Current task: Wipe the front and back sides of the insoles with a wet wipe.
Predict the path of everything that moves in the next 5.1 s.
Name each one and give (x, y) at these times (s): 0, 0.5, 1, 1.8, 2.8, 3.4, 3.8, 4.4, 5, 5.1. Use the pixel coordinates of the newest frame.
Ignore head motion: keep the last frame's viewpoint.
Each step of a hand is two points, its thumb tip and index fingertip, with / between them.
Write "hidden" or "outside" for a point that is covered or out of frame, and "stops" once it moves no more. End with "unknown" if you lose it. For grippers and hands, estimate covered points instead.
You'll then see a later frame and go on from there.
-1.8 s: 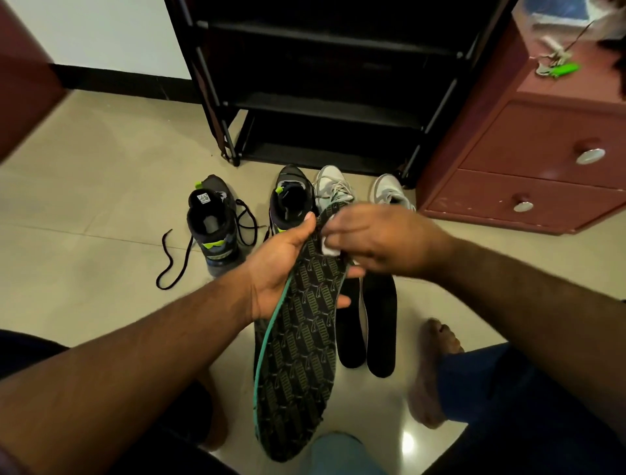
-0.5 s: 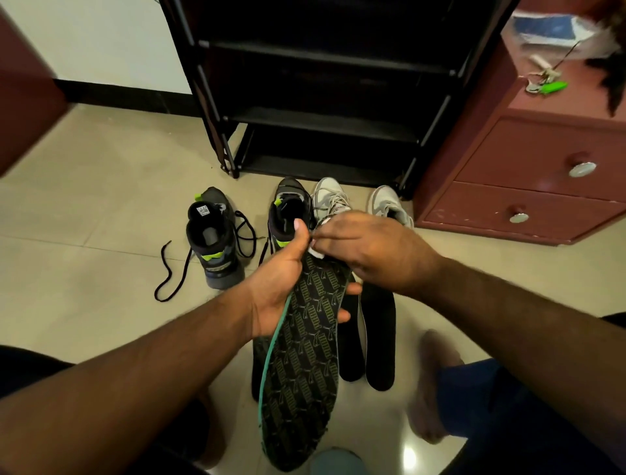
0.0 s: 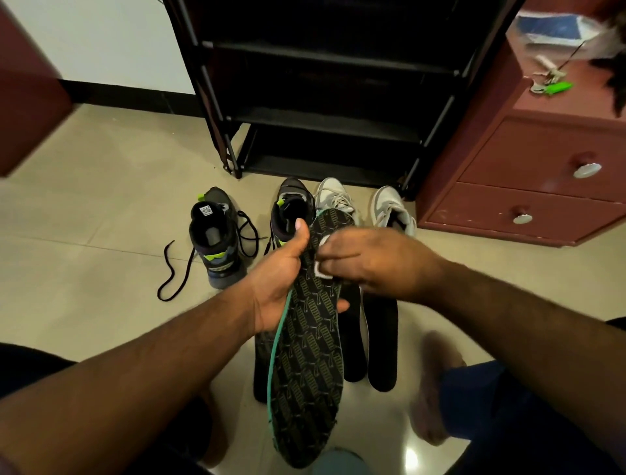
white wet wipe: (322, 261) (350, 224) (329, 248) (324, 270) (323, 269) (330, 259) (322, 268) (351, 218) (340, 217) (337, 218)
left hand: (306, 218)/(351, 249) (306, 221)/(349, 249) (304, 217)/(350, 245) (300, 219)/(338, 249) (302, 221)/(340, 248) (302, 219)/(337, 246) (316, 226)/(353, 252) (324, 236)/(363, 250) (341, 235)/(363, 237) (341, 235)/(363, 238)
right hand: (348, 279)/(327, 269) (370, 225)/(347, 224) (351, 258)/(329, 254) (355, 286)/(325, 285) (351, 280)/(326, 283) (355, 267)/(330, 269) (348, 286)/(325, 277) (365, 223)/(349, 214) (358, 216)/(340, 204) (355, 218)/(338, 209)

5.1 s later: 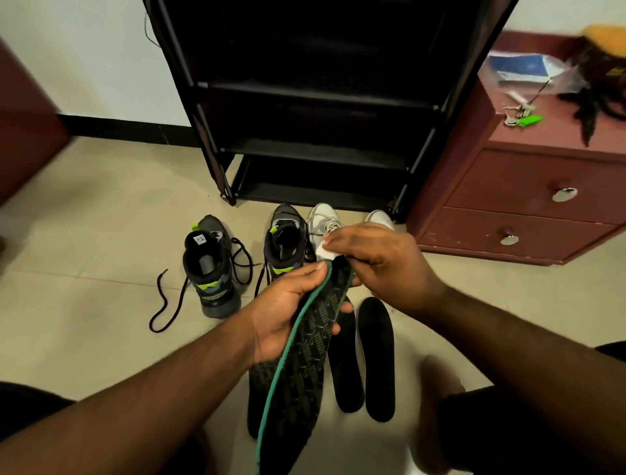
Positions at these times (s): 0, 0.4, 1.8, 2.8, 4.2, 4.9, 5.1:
black patterned insole with teal underside: (299, 364) (312, 351) (288, 288) (268, 220) (314, 220) (266, 226) (265, 224)
white wet wipe: (326, 251) (338, 237) (331, 260) (333, 237) (355, 206) (293, 284) (328, 256)
left hand: (330, 267)/(352, 269) (309, 253)/(337, 254) (226, 215)/(270, 215) (307, 248)/(298, 244) (287, 213)/(320, 228) (265, 221)/(305, 221) (263, 221)/(299, 214)
right hand: (343, 251)/(326, 242) (351, 239)/(334, 226) (335, 255)/(322, 245) (333, 244)/(324, 232) (340, 211)/(349, 202) (306, 282)/(291, 279) (339, 256)/(325, 250)

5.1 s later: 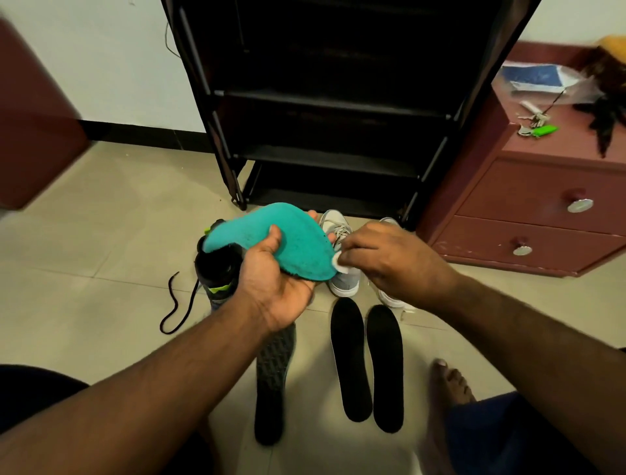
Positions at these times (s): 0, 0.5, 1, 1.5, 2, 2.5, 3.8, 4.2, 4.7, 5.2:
black patterned insole with teal underside: (279, 230) (267, 236) (295, 244) (292, 248) (300, 251) (310, 261) (326, 289) (329, 313) (322, 339) (326, 334)
white wet wipe: (340, 262) (350, 238) (340, 251) (332, 262) (324, 283) (313, 293) (313, 302) (317, 296) (308, 315) (324, 279)
left hand: (277, 227)/(313, 221) (302, 244)/(312, 229) (311, 244)/(332, 239) (318, 262)/(332, 248) (317, 285)/(341, 254) (299, 216)/(360, 258) (305, 247)/(364, 269) (315, 253)/(365, 268) (302, 249)/(361, 277) (313, 252)/(365, 271)
right hand: (352, 263)/(337, 256) (364, 243)/(348, 236) (350, 269)/(337, 258) (348, 278)/(330, 273) (343, 295)/(323, 291) (327, 302)/(307, 297) (325, 309)/(307, 304) (326, 305)/(312, 298) (318, 331)/(301, 323) (335, 292)/(320, 286)

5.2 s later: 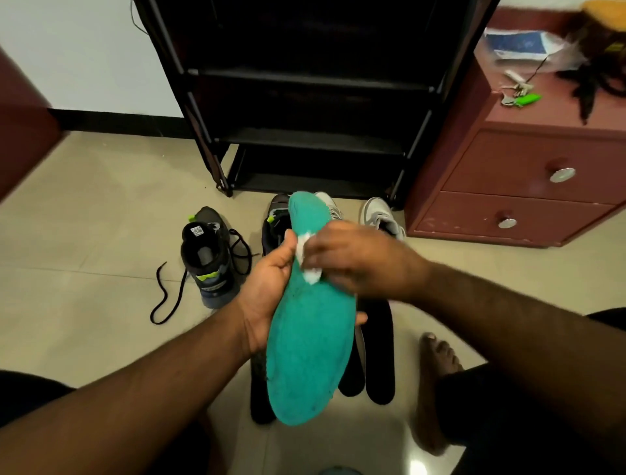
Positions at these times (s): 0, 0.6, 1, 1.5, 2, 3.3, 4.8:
black patterned insole with teal underside: (312, 311) (301, 333) (301, 329) (303, 327) (297, 321) (284, 287) (310, 261)
white wet wipe: (308, 258) (310, 252) (308, 254) (324, 227) (311, 241) (308, 224) (319, 211)
left hand: (296, 232)/(349, 248) (299, 237)/(351, 252) (300, 232)/(337, 246) (305, 236)/(331, 241) (289, 227)/(323, 235) (235, 214)/(289, 224) (304, 230)/(320, 223)
right hand: (319, 269)/(305, 265) (317, 265)/(304, 260) (317, 261)/(302, 256) (334, 232)/(320, 227) (323, 248)/(309, 246) (302, 224)/(296, 215) (324, 218)/(309, 206)

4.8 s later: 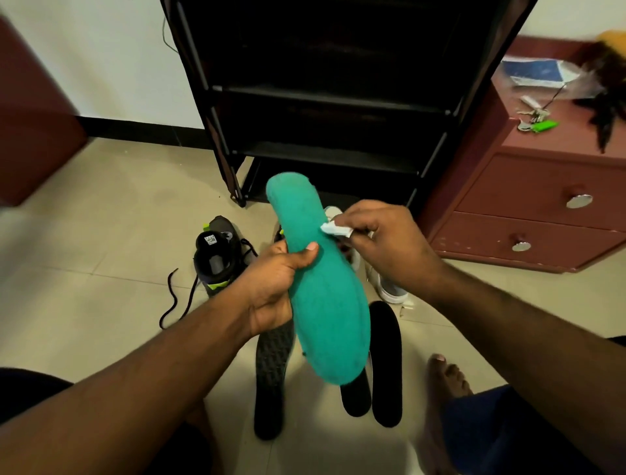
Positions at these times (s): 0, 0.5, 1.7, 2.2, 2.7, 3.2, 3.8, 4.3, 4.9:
black patterned insole with teal underside: (324, 277) (299, 252) (277, 248) (277, 235) (301, 242) (278, 243) (341, 355) (313, 360) (308, 369)
white wet wipe: (335, 228) (329, 246) (311, 258) (289, 280) (339, 218) (341, 253) (352, 277) (329, 318) (315, 317)
black patterned insole with teal underside: (272, 374) (272, 374) (272, 374) (272, 374) (272, 374) (272, 374) (272, 374) (272, 374) (265, 360)
left hand: (320, 247)/(335, 240) (278, 220)/(298, 217) (288, 231)/(309, 216) (263, 210)/(281, 195) (304, 241)/(305, 232) (292, 233)/(295, 223) (325, 334)/(366, 314) (299, 341)/(330, 324) (263, 334)/(258, 326)
right hand: (340, 235)/(325, 223) (333, 247)/(318, 238) (320, 264)/(304, 257) (306, 287)/(288, 278) (340, 212)/(332, 199) (344, 247)/(327, 242) (350, 274)/(341, 271) (327, 314)/(325, 311) (314, 315)/(312, 313)

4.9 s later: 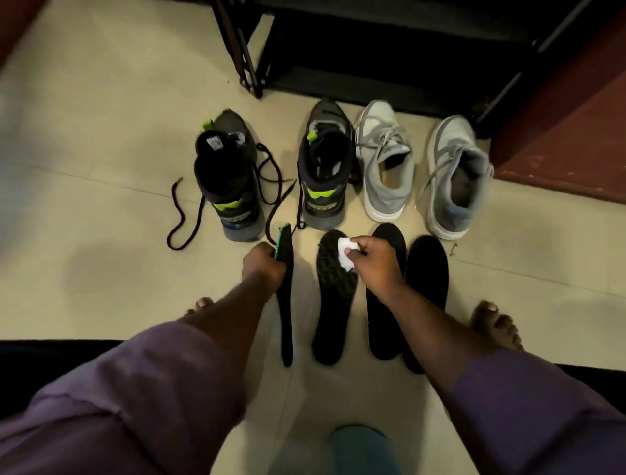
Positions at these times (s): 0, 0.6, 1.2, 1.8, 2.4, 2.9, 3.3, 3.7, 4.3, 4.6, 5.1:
white wet wipe: (347, 253) (378, 189) (358, 246) (401, 153) (386, 150) (391, 160) (352, 211) (326, 248) (334, 249) (362, 218) (330, 259)
black patterned insole with teal underside: (285, 294) (364, 330) (398, 330) (385, 348) (379, 329) (374, 315) (382, 303) (387, 301) (368, 281) (368, 265) (371, 269)
left hand: (283, 266)/(277, 255) outside/(461, 89) (361, 130)/(464, 173) (361, 149)/(469, 201) (348, 138)/(449, 183) (314, 122)/(428, 166) (295, 113)/(421, 155) (310, 91)/(417, 156) (252, 87)/(412, 142) (264, 88)/(400, 142) (264, 85)/(397, 146)
right hand: (347, 250)/(344, 247) (391, 187)/(368, 172) (385, 257)/(364, 248) (436, 173)/(403, 154) (423, 195)/(395, 165) (418, 202)/(395, 180) (398, 239)/(359, 215) (378, 280)/(338, 258) (383, 257)/(340, 247) (384, 225)/(340, 216) (372, 261)/(324, 253)

